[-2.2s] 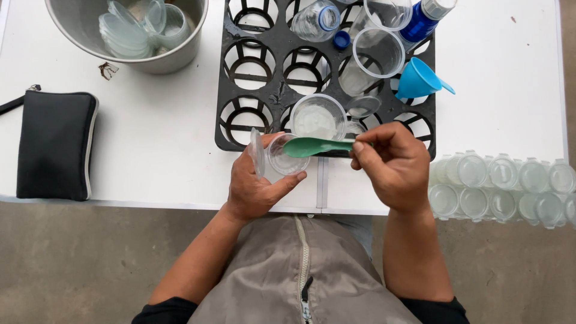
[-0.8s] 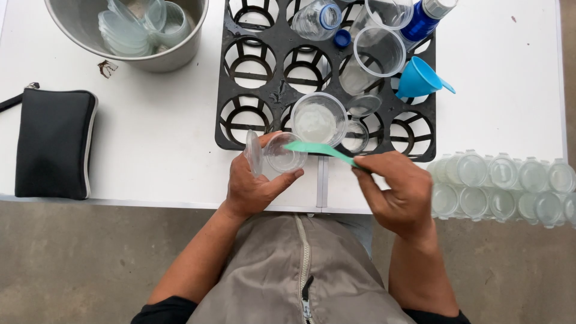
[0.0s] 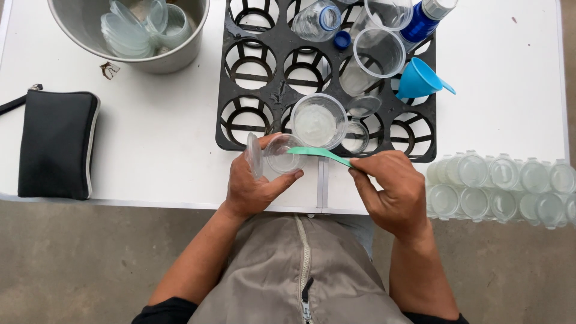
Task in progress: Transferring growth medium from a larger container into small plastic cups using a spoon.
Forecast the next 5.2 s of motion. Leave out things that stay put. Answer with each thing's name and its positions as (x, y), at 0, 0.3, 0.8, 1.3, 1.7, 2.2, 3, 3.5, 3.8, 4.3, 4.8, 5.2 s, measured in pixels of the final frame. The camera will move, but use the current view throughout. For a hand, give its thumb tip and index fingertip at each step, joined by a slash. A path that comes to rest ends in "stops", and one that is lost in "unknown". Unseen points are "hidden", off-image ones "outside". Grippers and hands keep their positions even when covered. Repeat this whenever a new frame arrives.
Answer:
green plastic spoon: (321, 152) (320, 152) (340, 133) (333, 127) (327, 129) (334, 127) (315, 152) (313, 155) (323, 154) (315, 154) (318, 153) (314, 157)
right hand: (355, 166)/(352, 163) (354, 167)/(351, 165) (376, 146)/(372, 142) (367, 126)/(358, 131) (361, 125)/(352, 132) (371, 126)/(362, 128) (347, 159)/(342, 161) (347, 167)/(342, 167) (359, 171)/(357, 165) (347, 167)/(344, 165) (352, 172)/(352, 166) (344, 169)/(342, 167)

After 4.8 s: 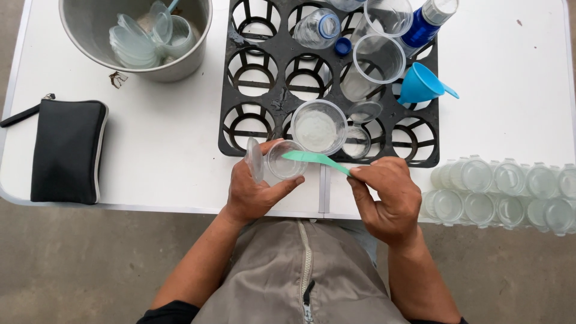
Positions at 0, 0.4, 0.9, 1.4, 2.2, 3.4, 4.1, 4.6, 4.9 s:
green plastic spoon: (318, 158) (314, 162) (338, 133) (330, 131) (334, 131) (312, 158) (314, 161) (319, 159) (315, 162)
right hand: (351, 177)/(351, 171) (344, 174)/(341, 172) (369, 141)/(365, 142) (360, 133)/(352, 136) (369, 131)/(361, 130) (345, 166)/(338, 165) (349, 176)/(344, 172) (351, 180)/(350, 176) (345, 181)/(344, 177)

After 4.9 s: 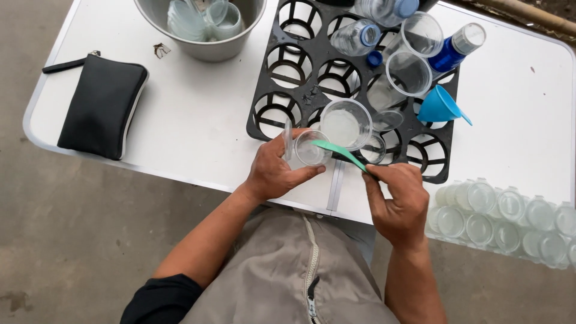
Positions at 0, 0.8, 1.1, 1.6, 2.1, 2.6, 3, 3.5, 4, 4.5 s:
green plastic spoon: (342, 151) (341, 148) (343, 147) (361, 126) (354, 126) (359, 130) (355, 137) (342, 139) (334, 145) (335, 147)
right hand: (367, 174)/(368, 168) (366, 170)/(368, 164) (368, 162)/(371, 159) (391, 135)/(387, 135) (382, 128)/(374, 132) (392, 133)/(385, 133) (390, 138)/(382, 139) (373, 146)/(368, 144) (367, 160)/(363, 155) (363, 165)/(362, 162)

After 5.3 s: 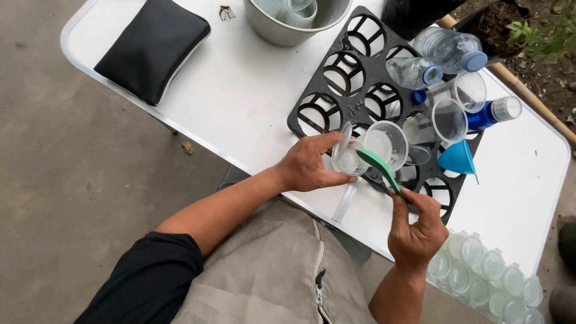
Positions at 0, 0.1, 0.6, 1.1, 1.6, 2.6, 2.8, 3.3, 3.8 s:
green plastic spoon: (381, 167) (374, 166) (400, 163) (398, 152) (404, 149) (399, 153) (399, 156) (391, 161) (389, 159)
left hand: (354, 182)/(351, 144) (353, 182)/(350, 145) (353, 177)/(351, 144) (363, 175)/(365, 138) stops
right hand: (398, 196)/(405, 191) (393, 196)/(399, 189) (423, 185)/(424, 184) (426, 168)/(424, 167) (429, 160)/(422, 160) (429, 165)/(423, 163) (432, 168)/(425, 166) (422, 170)/(417, 170) (419, 170)/(416, 168)

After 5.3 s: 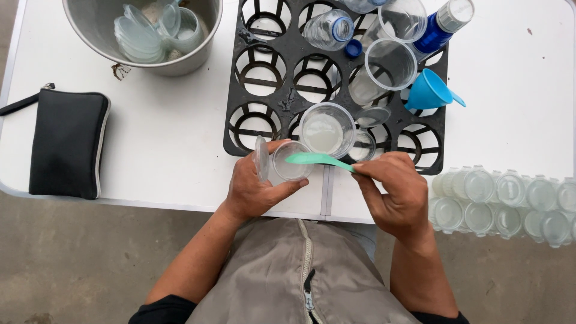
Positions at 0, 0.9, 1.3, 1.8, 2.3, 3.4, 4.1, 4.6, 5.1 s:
green plastic spoon: (323, 159) (343, 140) (343, 132) (338, 131) (334, 134) (333, 152) (317, 163) stops
small clear cup with hinged lid: (290, 162) (290, 163) (290, 163) (289, 162) (289, 163) (288, 162) (288, 163) (283, 166) (279, 170)
left hand: (305, 181)/(289, 142) (303, 182)/(287, 144) (303, 182)/(287, 142) (303, 182)/(287, 143) (302, 182)/(287, 142) (302, 182)/(287, 142) (302, 182)/(285, 144) (300, 184)/(282, 148) (293, 193)/(278, 154)
right hand: (357, 172)/(352, 169) (377, 154)/(377, 152) (378, 140)/(374, 141) (372, 136)/(365, 137) (367, 133)/(361, 136) (370, 150)/(365, 149) (351, 173)/(348, 170) (347, 183)/(346, 181) (345, 187)/(347, 179)

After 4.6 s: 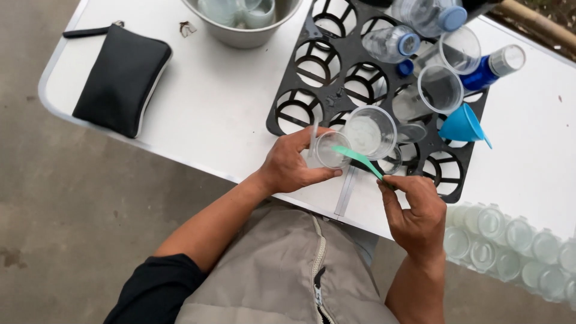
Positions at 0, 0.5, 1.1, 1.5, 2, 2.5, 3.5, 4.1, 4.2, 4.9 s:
green plastic spoon: (359, 157) (358, 158) (364, 157) (364, 156) (399, 143) (391, 137) (388, 138) (377, 152) stops
left hand: (341, 172)/(335, 134) (332, 178)/(327, 139) (332, 178)/(326, 142) (340, 171)/(336, 134) stops
right hand: (382, 184)/(384, 180) (377, 188)/(382, 181) (384, 187)/(390, 180) (387, 179)/(389, 177) (426, 167)/(425, 165) (421, 148)/(413, 146) (419, 146)/(413, 143) (413, 161)/(406, 159) (410, 161)/(404, 158) (404, 167)/(401, 164)

